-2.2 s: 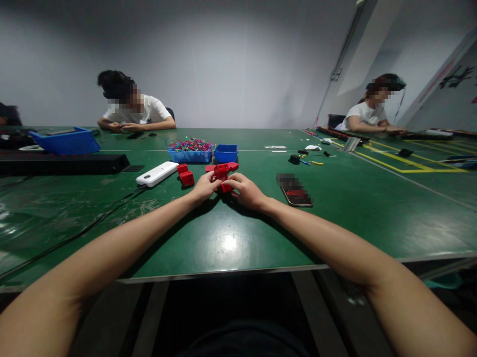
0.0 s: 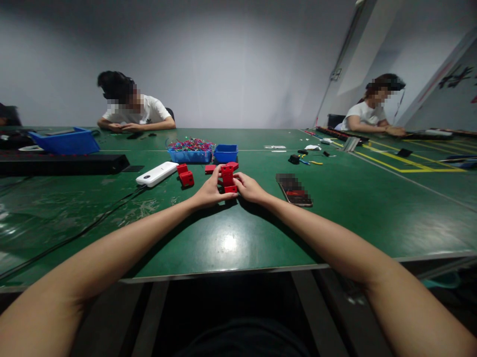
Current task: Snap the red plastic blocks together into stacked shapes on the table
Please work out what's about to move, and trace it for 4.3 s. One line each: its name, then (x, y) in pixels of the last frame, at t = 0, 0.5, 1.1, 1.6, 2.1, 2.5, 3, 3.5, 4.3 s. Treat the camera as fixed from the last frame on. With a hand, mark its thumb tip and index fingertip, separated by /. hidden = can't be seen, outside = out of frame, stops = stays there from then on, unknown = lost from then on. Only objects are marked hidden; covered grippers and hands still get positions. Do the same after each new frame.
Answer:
right hand: (233, 181)/(229, 179) (238, 183)/(239, 172) (235, 179)/(237, 172) (233, 175)/(240, 175) (240, 181)/(243, 173) (241, 184)/(238, 177) (245, 181)/(245, 175) (246, 179)/(248, 170) (250, 169)/(248, 168)

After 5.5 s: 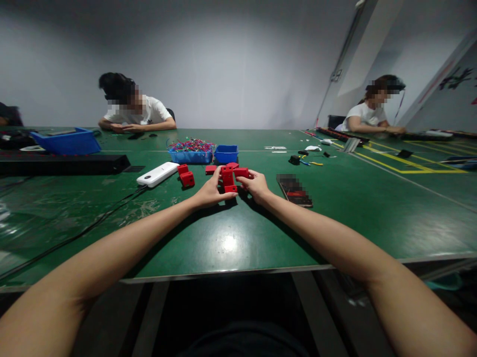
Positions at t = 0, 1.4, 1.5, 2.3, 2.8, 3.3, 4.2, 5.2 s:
right hand: (236, 177)/(238, 174) (243, 172)/(247, 170) (239, 174)/(247, 169) (236, 171)/(240, 177) (236, 178)/(238, 176) (241, 165)/(236, 165) (230, 176)/(232, 162) (230, 176)/(230, 164)

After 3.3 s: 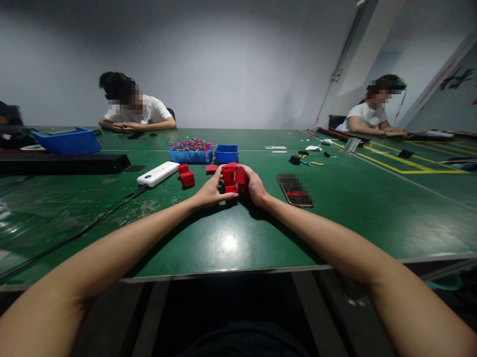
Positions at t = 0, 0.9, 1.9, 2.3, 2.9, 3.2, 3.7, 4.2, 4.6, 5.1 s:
red curved plastic block: (240, 176) (235, 177) (235, 177) (235, 177) (234, 178) (240, 175) (236, 175) (234, 178) (235, 177) (230, 177)
red plastic block: hidden hidden hidden hidden hidden (224, 170) (221, 170) (226, 179) (241, 180) (241, 181)
left hand: (238, 196)/(231, 165) (237, 197)/(231, 165) (237, 197)/(230, 164) (237, 197)/(231, 165) (233, 197)/(227, 167) (232, 195)/(224, 174) (225, 183)/(225, 171) (226, 181)/(230, 170) (235, 196)/(232, 164) (234, 191)/(224, 164)
right hand: (242, 164)/(236, 165) (231, 176)/(232, 161) (230, 175)/(231, 164) (229, 176)/(231, 164) (225, 191)/(230, 166) (229, 182)/(239, 163) (225, 186)/(236, 165) (224, 189)/(231, 165) (225, 188)/(231, 164) (236, 185)/(239, 172)

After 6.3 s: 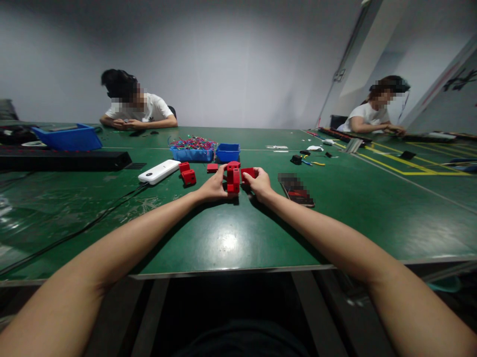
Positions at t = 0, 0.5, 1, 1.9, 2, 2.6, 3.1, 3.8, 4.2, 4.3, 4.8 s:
right hand: (243, 173)/(249, 170) (244, 176)/(248, 170) (247, 175)/(250, 169) (240, 175)/(244, 172) (240, 176)/(243, 171) (244, 178)/(244, 171) (242, 176)/(249, 167) (237, 177)/(240, 171) (239, 173)/(240, 169) (239, 177)/(239, 169) (238, 178)/(244, 169)

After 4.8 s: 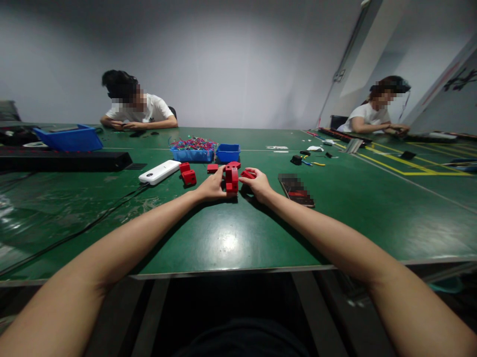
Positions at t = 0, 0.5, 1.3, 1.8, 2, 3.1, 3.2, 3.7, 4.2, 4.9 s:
red plastic block: (249, 174) (249, 174) (250, 176) (249, 174) (250, 171) (245, 164) (237, 170) (230, 178) stops
right hand: (239, 179)/(245, 169) (239, 179)/(248, 166) (255, 163)/(249, 168) (239, 171)/(247, 169) (241, 167)/(247, 170) (241, 169)/(245, 155) (233, 179)/(235, 158) (227, 187)/(225, 169) stops

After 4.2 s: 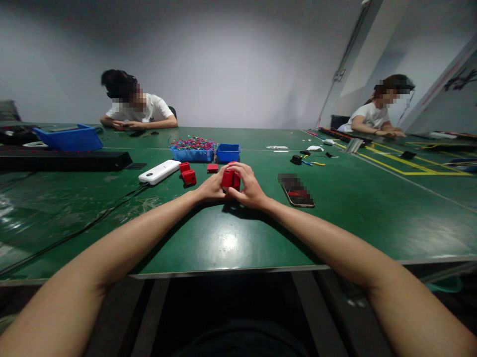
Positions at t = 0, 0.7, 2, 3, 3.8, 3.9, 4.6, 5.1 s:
left hand: (235, 196)/(236, 174) (235, 197)/(235, 170) (236, 179)/(236, 168) (239, 181)/(237, 167) stops
right hand: (228, 189)/(226, 170) (229, 186)/(225, 169) (231, 189)/(230, 172) (228, 192)/(226, 173) (228, 191)/(227, 172) (228, 190)/(227, 172) (228, 190)/(228, 171) (229, 200)/(228, 167)

